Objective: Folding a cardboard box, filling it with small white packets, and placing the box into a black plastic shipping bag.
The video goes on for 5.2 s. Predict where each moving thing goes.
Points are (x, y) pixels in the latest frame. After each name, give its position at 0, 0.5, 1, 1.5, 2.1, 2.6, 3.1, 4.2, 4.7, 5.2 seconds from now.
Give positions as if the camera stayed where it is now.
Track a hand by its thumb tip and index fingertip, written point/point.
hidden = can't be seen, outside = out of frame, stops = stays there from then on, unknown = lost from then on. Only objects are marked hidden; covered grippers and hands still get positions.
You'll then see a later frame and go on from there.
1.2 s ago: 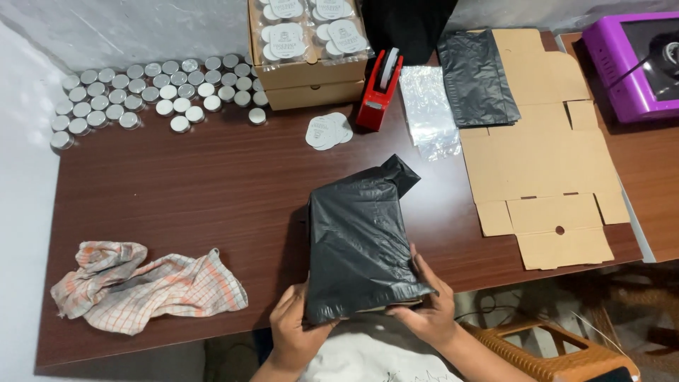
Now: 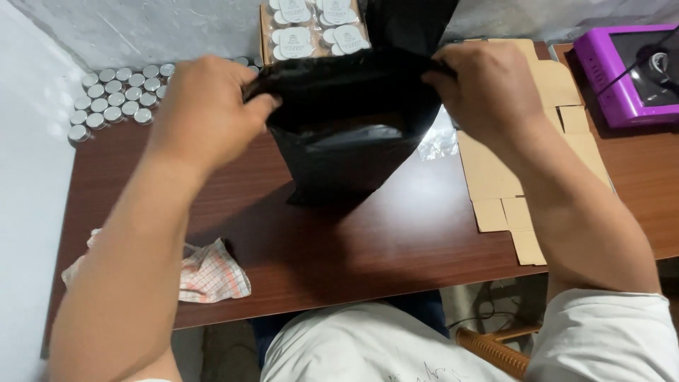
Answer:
black plastic shipping bag with box inside: (345, 133) (345, 133) (344, 127) (347, 148) (347, 155) (342, 155) (341, 153) (335, 150) stops
left hand: (274, 101)/(263, 123) (266, 96)/(276, 104) (297, 151)/(280, 100) (299, 137)/(290, 133) (285, 174)/(260, 139) (297, 178)/(282, 171) (305, 175)/(274, 141) (313, 179)/(308, 123) stops
right hand: (431, 77)/(439, 76) (448, 78)/(445, 69) (401, 127)/(409, 95) (405, 130)/(416, 131) (432, 169)/(445, 119) (401, 167)/(414, 144) (396, 170)/(408, 149) (370, 165)/(377, 149) (389, 118)/(393, 114) (383, 97)/(380, 101)

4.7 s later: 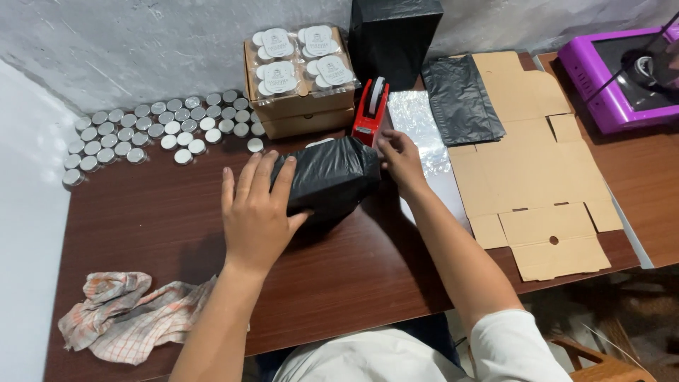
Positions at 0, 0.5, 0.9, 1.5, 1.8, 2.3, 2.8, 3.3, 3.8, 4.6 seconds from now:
black plastic shipping bag with box inside: (321, 180) (321, 186) (322, 183) (321, 183) (322, 182) (323, 181) (324, 180) (334, 224) (340, 242) (339, 240)
left hand: (303, 213)/(292, 161) (305, 214)/(293, 163) (305, 213)/(293, 162) (305, 214)/(292, 162) (305, 213)/(292, 160) (302, 212)/(291, 160) (301, 213)/(289, 161) (284, 213)/(310, 202) (290, 261)/(281, 236) (299, 278)/(282, 252)
right hand: (377, 142)/(381, 136) (370, 120)/(368, 124) (359, 134)/(378, 129) (402, 168)/(397, 171) (328, 209)/(323, 211) (320, 205)/(320, 219) (335, 224)/(343, 223) (353, 233)/(358, 194) (365, 268)/(349, 258) (390, 252)/(398, 221)

